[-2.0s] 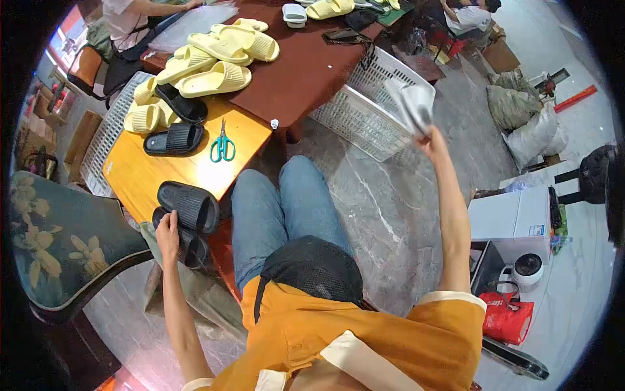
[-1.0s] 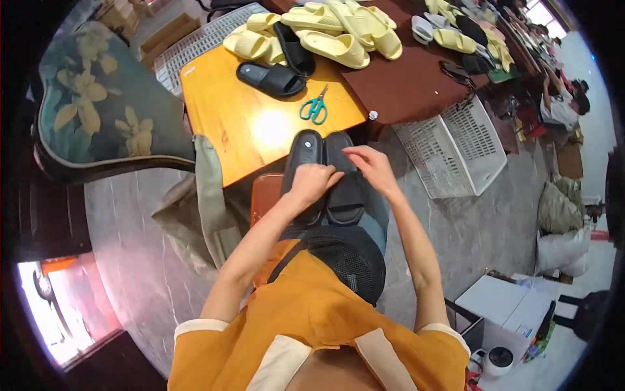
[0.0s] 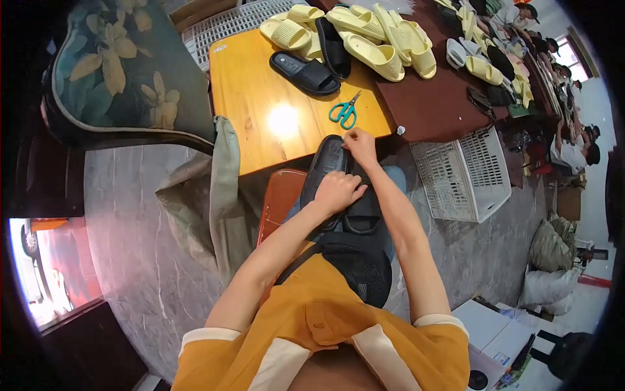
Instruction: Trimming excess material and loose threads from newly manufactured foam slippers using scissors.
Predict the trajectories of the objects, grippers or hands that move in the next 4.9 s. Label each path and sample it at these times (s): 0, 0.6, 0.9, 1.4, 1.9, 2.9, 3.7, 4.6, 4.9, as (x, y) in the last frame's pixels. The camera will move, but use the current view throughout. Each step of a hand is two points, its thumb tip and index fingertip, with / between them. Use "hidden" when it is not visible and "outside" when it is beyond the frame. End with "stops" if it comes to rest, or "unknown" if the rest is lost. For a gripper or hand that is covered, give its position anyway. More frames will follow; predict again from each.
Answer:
black foam slipper: (323, 176) (320, 176) (317, 178) (322, 181) (319, 179) (298, 180) (375, 179) (466, 164) (466, 164)
black foam slipper: (362, 198) (364, 190) (363, 187) (362, 186) (362, 187) (395, 208) (421, 222) hidden hidden
black foam slipper: (305, 73) (305, 73) (305, 73) (305, 73) (305, 73) (305, 73) (305, 73) (311, 64) (273, 100)
black foam slipper: (333, 47) (333, 47) (333, 47) (333, 47) (333, 47) (333, 47) (333, 47) (333, 47) (323, 37)
left hand: (364, 188)/(353, 187) (364, 190)/(352, 190) (349, 169)/(347, 168) (300, 147)/(306, 150) (179, 198)/(176, 193) (271, 174)/(284, 163) (321, 152)/(328, 153) (325, 95)/(326, 86) (344, 57)/(357, 40)
right hand: (345, 135)/(347, 136) (398, 127)/(401, 128) (383, 153)/(385, 144) (342, 195)/(346, 178) (343, 195)/(349, 176) (433, 225)/(427, 198) (428, 239)/(425, 218) (336, 126)/(331, 113) (342, 130)/(344, 124)

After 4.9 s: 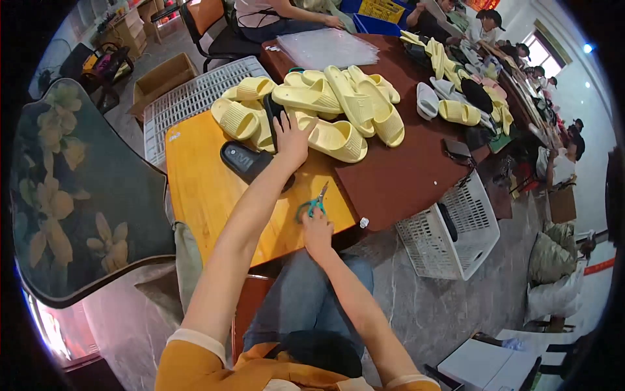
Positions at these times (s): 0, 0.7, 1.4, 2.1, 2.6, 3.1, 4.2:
black foam slipper: (275, 119) (228, 193) (197, 226) stops
teal-handled scissors: (314, 205) (328, 218) (358, 279) (375, 277) (381, 280) (375, 282) (334, 327)
yellow foam slipper: (349, 100) (349, 100) (349, 100) (367, 180) (375, 190) (290, 315) (265, 305)
yellow foam slipper: (383, 113) (383, 113) (383, 113) (359, 145) (368, 164) (324, 298) (313, 299)
yellow foam slipper: (333, 138) (301, 173) (250, 238) (246, 234) stops
left hand: (300, 142)/(314, 118) (262, 189)/(268, 173) (243, 217)/(251, 203) (368, 162)/(359, 150) (375, 163)/(385, 166) (308, 275)/(310, 283) (297, 288)/(296, 285)
right hand: (306, 223)/(307, 216) (325, 231)/(335, 216) (352, 285)/(359, 263) (359, 281)/(369, 267) (367, 280)/(372, 270) (363, 281)/(374, 265) (330, 329)/(346, 305)

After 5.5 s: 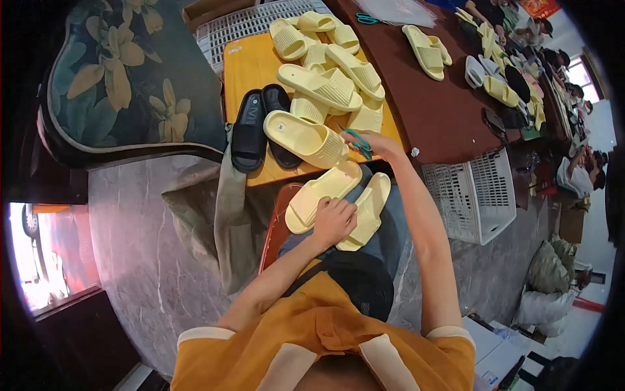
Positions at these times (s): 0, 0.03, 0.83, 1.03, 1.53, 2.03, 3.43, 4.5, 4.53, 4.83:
teal-handled scissors: (356, 142) (358, 140) (376, 107) (377, 113) (350, 131) (345, 126) (360, 155) (392, 135) stops
left hand: (352, 212)/(353, 209) (354, 213)/(354, 210) (355, 215)/(354, 210) (356, 216)/(354, 211) (357, 216)/(353, 211) (358, 216)/(354, 211) (356, 214)/(353, 208) (328, 205)/(333, 190) (329, 205)/(335, 192) (352, 217)/(362, 207)
right hand: (341, 135)/(349, 148) (340, 133)/(349, 147) (385, 105)/(384, 101) (383, 116)/(385, 111) (359, 127)/(354, 109) (351, 127)/(353, 122) (348, 153)/(355, 144) (349, 186)/(346, 181) (350, 185)/(348, 181) (367, 184)/(367, 178)

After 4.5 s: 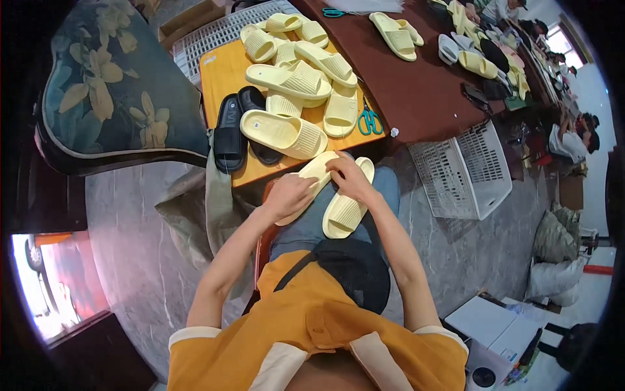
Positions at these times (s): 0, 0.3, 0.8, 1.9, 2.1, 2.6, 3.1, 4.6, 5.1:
yellow foam slipper: (307, 186) (314, 188) (311, 190) (308, 190) (309, 190) (317, 186) (315, 188) (288, 179) (312, 225)
yellow foam slipper: (347, 201) (351, 204) (350, 206) (352, 202) (353, 201) (355, 195) (352, 196) (378, 190) (366, 266)
left hand: (313, 194)/(316, 181) (337, 203)/(346, 192) (336, 206)/(348, 191) (335, 206)/(348, 191) (335, 207)/(349, 193) (331, 211)/(347, 194) (333, 202)/(341, 187) (246, 175)/(253, 168) (301, 188)/(312, 189)
right hand: (332, 173)/(329, 169) (348, 170)/(348, 163) (339, 171)/(342, 169) (336, 172)/(337, 169) (338, 161)/(341, 159) (398, 127)/(401, 129) (382, 158)/(382, 153) (388, 207)/(391, 181) (372, 261)/(348, 255)

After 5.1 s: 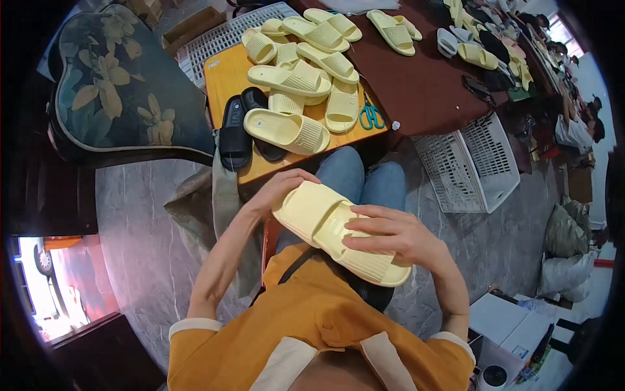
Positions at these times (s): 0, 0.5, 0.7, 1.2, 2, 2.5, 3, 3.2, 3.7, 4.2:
yellow foam slipper: (314, 215) (342, 183) (410, 173) (492, 158) hidden hidden hidden hidden hidden hidden
yellow foam slipper: (363, 249) (384, 218) (422, 211) (499, 167) hidden hidden hidden hidden hidden hidden
yellow foam slipper: (287, 131) (287, 131) (286, 131) (312, 119) (317, 170) (321, 179) stops
yellow foam slipper: (342, 106) (342, 106) (342, 106) (350, 107) (363, 153) (357, 190) (356, 195) (357, 194) (357, 194) (359, 188)
left hand: (304, 181)/(315, 181) (321, 146)/(326, 143) (307, 126)/(298, 107) (342, 109)/(334, 91) (345, 162)/(344, 158) (347, 194)/(349, 190) (354, 205)/(344, 196) stops
right hand: (373, 249)/(348, 242) (400, 224)/(393, 195) (430, 224)/(426, 210) (453, 190)/(444, 183) (382, 179)/(384, 162) (362, 190)/(361, 187) (326, 157)/(328, 157) (326, 160)/(328, 159) (330, 147)/(332, 147) (405, 124)/(407, 127)

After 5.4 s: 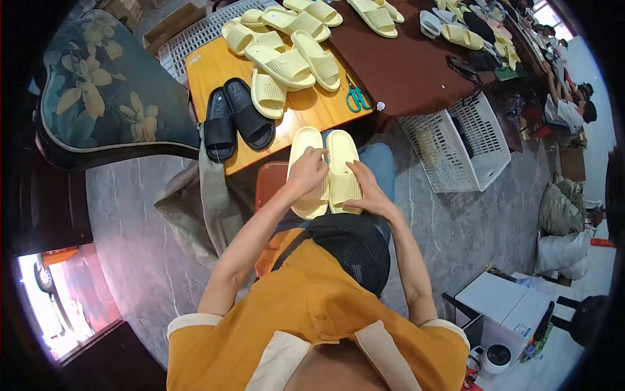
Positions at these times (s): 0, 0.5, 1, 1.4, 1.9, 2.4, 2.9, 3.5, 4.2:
yellow foam slipper: (308, 173) (308, 172) (309, 172) (309, 172) (311, 170) (284, 157) (308, 196) (356, 182) (480, 120)
yellow foam slipper: (344, 173) (346, 173) (347, 172) (347, 173) (347, 172) (363, 161) (369, 204) (396, 210) hidden
left hand: (327, 164)/(328, 154) (337, 165)/(335, 163) (333, 138)/(333, 142) (242, 138)/(248, 138) (269, 187)/(256, 168) (265, 173)/(266, 156) (283, 179)/(303, 172) (318, 146)/(327, 150) (290, 59)/(288, 46)
right hand: (346, 205)/(350, 165) (342, 206)/(349, 164) (336, 194)/(338, 162) (329, 193)/(326, 169) (345, 203)/(350, 163) (390, 174)/(390, 157) (396, 193)/(384, 179) (413, 207)/(404, 194) (400, 179)/(396, 173)

